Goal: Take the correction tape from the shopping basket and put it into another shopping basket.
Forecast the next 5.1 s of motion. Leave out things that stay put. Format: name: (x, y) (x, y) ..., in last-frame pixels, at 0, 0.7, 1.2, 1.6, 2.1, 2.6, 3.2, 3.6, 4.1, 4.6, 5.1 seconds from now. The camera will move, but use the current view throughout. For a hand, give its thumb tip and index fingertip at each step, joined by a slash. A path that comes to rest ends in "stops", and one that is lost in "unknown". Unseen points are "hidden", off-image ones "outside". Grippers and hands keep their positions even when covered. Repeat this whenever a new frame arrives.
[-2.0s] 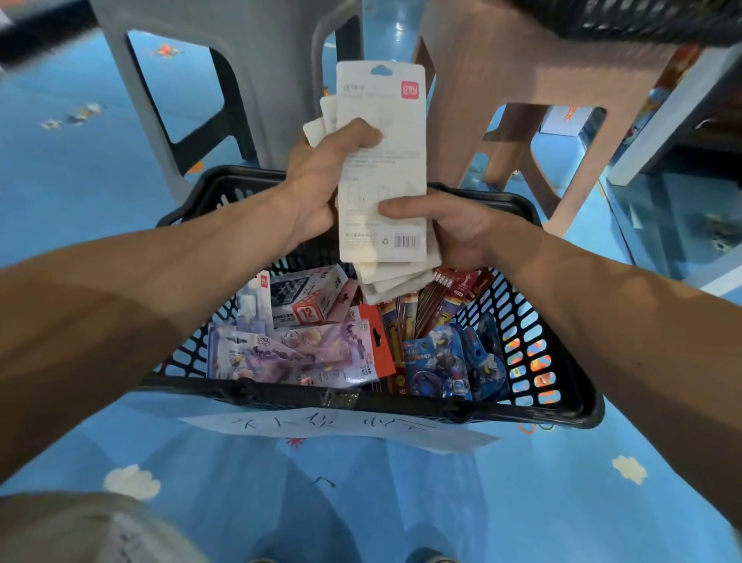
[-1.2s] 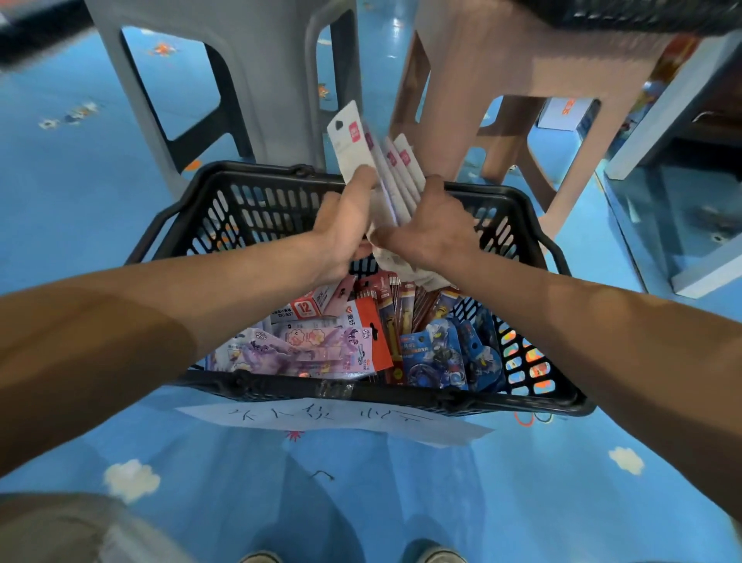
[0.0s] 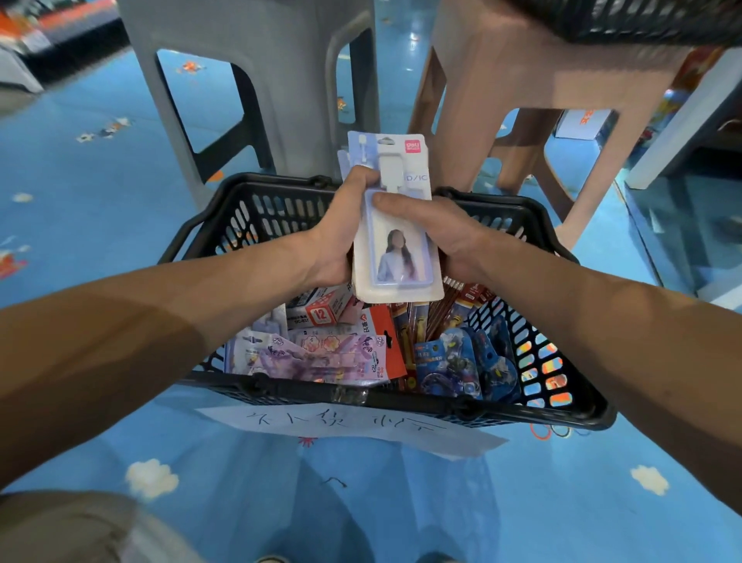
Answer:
stack of white and lilac blister packs: (392, 218) (407, 146) (366, 222) (384, 234) (409, 224) (378, 232) (389, 199) (372, 175) hidden hidden outside
single white and lilac blister pack: (270, 323) (270, 323) (270, 323) (284, 291) (365, 243) (358, 244) (376, 187) (366, 79) hidden hidden outside
left hand: (383, 180)/(412, 203) (363, 168)/(399, 180) (269, 272)/(283, 255) (310, 254)/(305, 265) (362, 169)/(356, 170) (354, 159)/(336, 161) (397, 176)/(411, 185) (394, 133)/(393, 161) unknown
right hand: (375, 205)/(373, 205) (375, 151)/(416, 138) (347, 243)/(357, 204) (363, 248)/(365, 213) (371, 215)/(375, 209) (349, 238)/(339, 222) (390, 176)/(379, 170) (351, 105)/(345, 143) unknown

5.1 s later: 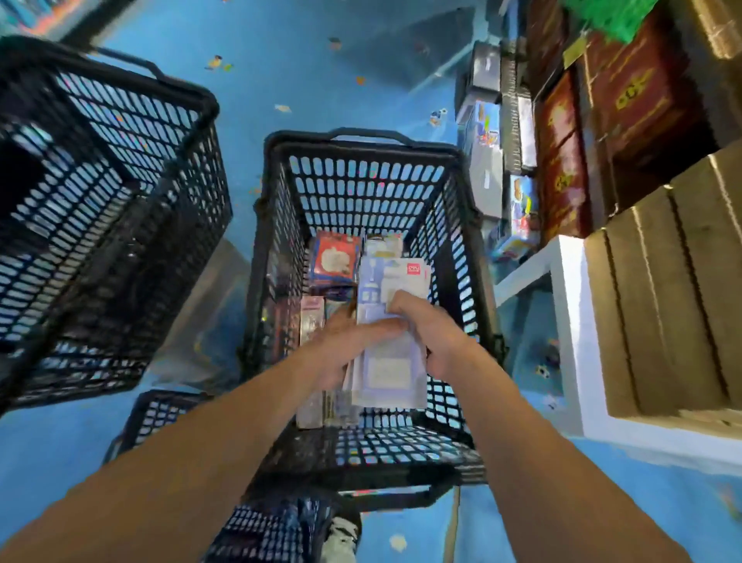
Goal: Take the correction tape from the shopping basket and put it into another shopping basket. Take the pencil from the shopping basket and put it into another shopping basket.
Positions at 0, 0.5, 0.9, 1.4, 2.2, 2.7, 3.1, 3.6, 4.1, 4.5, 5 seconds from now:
stack of white and lilac blister packs: (391, 333) (397, 347) (396, 353) (395, 351) (248, 470) (248, 470) hidden hidden hidden hidden hidden
single white and lilac blister pack: (391, 333) (397, 345) (396, 352) (395, 350) (357, 385) (316, 422) hidden hidden hidden hidden hidden
bunch of red pencil packs: (284, 442) (284, 442) (284, 442) (284, 442) (284, 442) (284, 442) (284, 442) (284, 442) (285, 437) (285, 441) (280, 421)
left hand: (402, 330)/(399, 314) (413, 341)/(395, 331) (415, 352)/(395, 346) (392, 344)/(392, 341) (186, 453)/(189, 447) outside (183, 516)/(189, 472) (218, 476)/(228, 420) (248, 470)/(243, 454) (245, 457)/(246, 443) (259, 461)/(258, 435)
right hand: (381, 308)/(391, 318) (397, 329)/(391, 325) (406, 329)/(407, 330) (406, 335)/(421, 320) (219, 434)/(198, 430) outside (223, 506)/(221, 517) (246, 448)/(247, 450) (240, 458)/(279, 420) (255, 451)/(264, 441) (268, 442)/(273, 435)

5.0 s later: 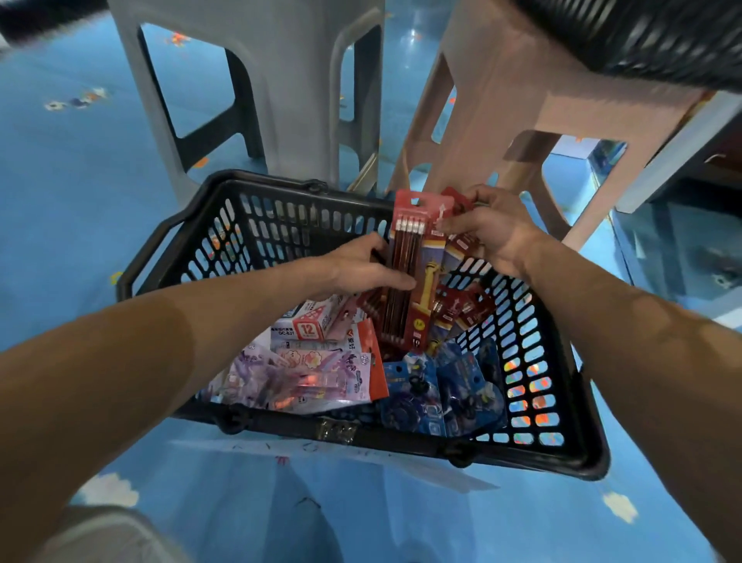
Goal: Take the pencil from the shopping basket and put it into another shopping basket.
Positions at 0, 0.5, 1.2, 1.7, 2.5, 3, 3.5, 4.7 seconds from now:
bunch of red pencil packs: (415, 269) (377, 261) (362, 285) (356, 279) (349, 288) (328, 265) (357, 254) (367, 284)
pair of red pencil packs: (458, 311) (458, 311) (427, 318) (429, 319) (425, 319) (421, 286) (404, 299) (367, 285)
left hand: (413, 284)/(398, 259) (388, 292)/(384, 277) (372, 303)/(371, 295) (363, 296)/(364, 286) (360, 303)/(358, 292) (359, 264)/(352, 258) (387, 236)/(396, 272) (399, 276)/(396, 273)
right hand: (437, 238)/(453, 213) (440, 200)/(447, 206) (444, 294)/(436, 311) (433, 320)/(471, 308) (435, 307)/(437, 300) (430, 253)/(435, 251) (427, 230)/(433, 223) (412, 182)/(422, 198)

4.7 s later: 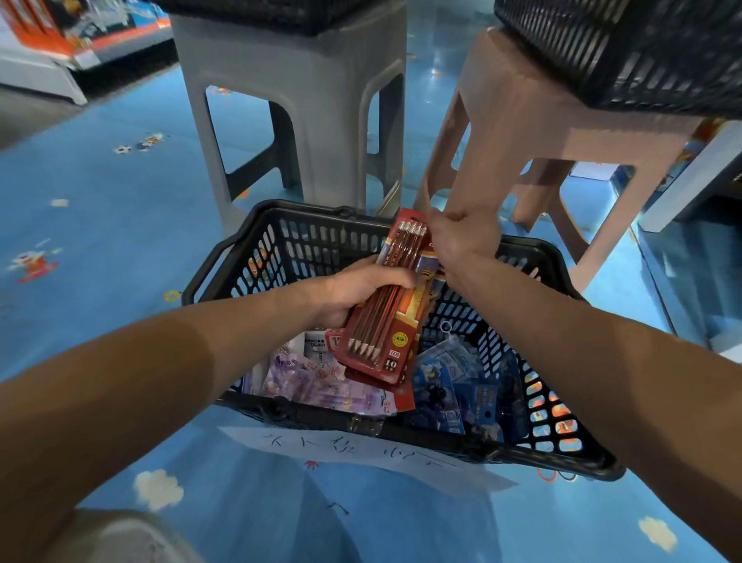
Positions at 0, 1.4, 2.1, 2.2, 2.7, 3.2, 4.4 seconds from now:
bunch of red pencil packs: (391, 298) (405, 192) outside outside hidden outside (588, 67)
pair of red pencil packs: (391, 298) (405, 192) outside outside hidden outside (588, 67)
left hand: (420, 289)/(418, 287) (365, 221)/(404, 249) outside unknown
right hand: (431, 206)/(440, 220) (375, 170)/(400, 156) outside unknown

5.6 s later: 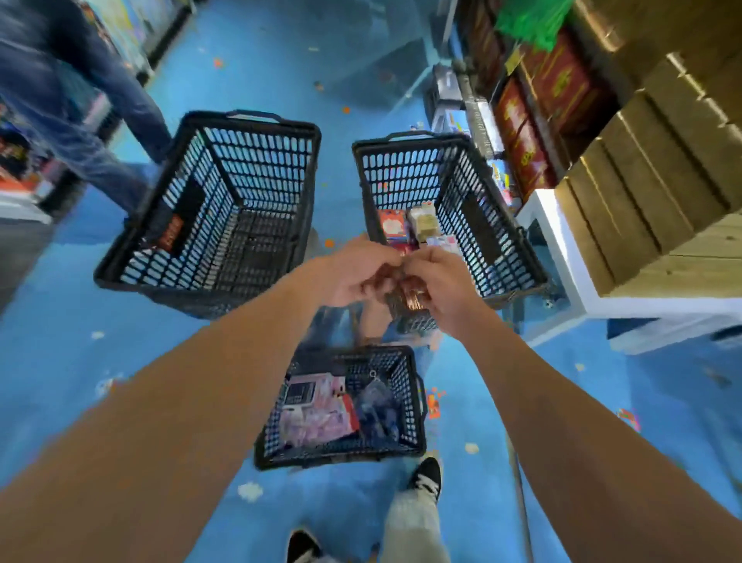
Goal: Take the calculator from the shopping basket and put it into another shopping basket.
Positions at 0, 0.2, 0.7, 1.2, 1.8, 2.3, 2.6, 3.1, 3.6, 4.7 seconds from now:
white and red calculator box: (306, 392) (306, 392) (306, 392) (313, 397) (308, 383) (310, 385) (311, 384) (319, 380) (326, 381) (298, 401)
white and red calculator box: (339, 414) (339, 414) (339, 414) (339, 414) (339, 414) (333, 418) (331, 427) (327, 406) (338, 390) (336, 418)
left hand: (397, 263)/(400, 267) (342, 332)/(342, 338) (309, 430)/(301, 429) (304, 422)/(302, 394) (308, 393)/(300, 380) (306, 398)/(302, 386) (307, 396)/(301, 388) (317, 391)/(310, 383) (334, 414)/(325, 378) (303, 400)/(287, 392)
right hand: (399, 271)/(407, 267) (351, 334)/(354, 331) (341, 429)/(340, 432) (323, 420)/(316, 384) (319, 377)/(321, 371) (339, 417)/(335, 395) (337, 418)/(340, 411) (337, 383)/(339, 386) (341, 374)/(340, 383) (330, 413)/(338, 402)

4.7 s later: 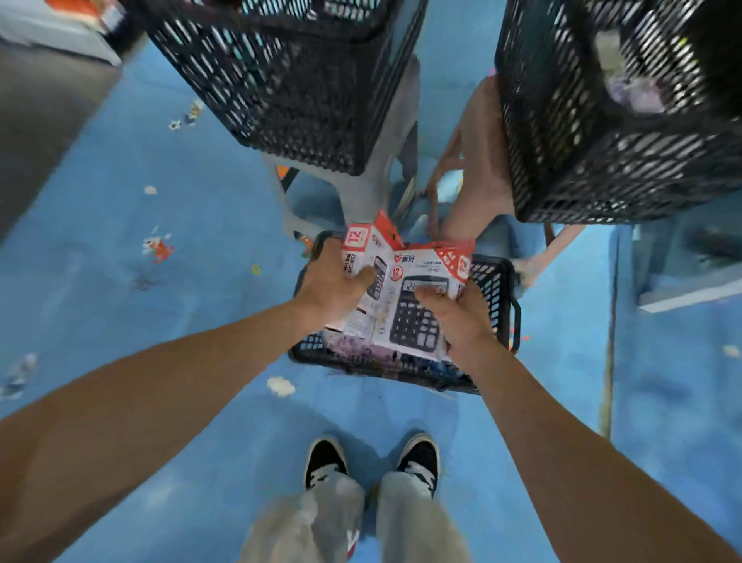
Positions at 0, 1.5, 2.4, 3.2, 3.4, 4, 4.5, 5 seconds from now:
white and red calculator box: (364, 273) outside (311, 3) (333, 99) (333, 107) (325, 62) stops
white and red calculator box: (420, 302) outside (312, 6) (333, 101) (333, 108) (325, 62) stops
left hand: (373, 267)/(351, 255) outside outside/(306, 11) (316, 87)/(328, 102) (318, 95)/(328, 110) (311, 26)/(314, 38) outside (386, 264)/(368, 256)
right hand: (408, 296)/(423, 283) outside (351, 1)/(353, 41) (350, 91)/(359, 108) (347, 97)/(362, 115) (333, 25)/(365, 48) outside (441, 257)/(440, 272)

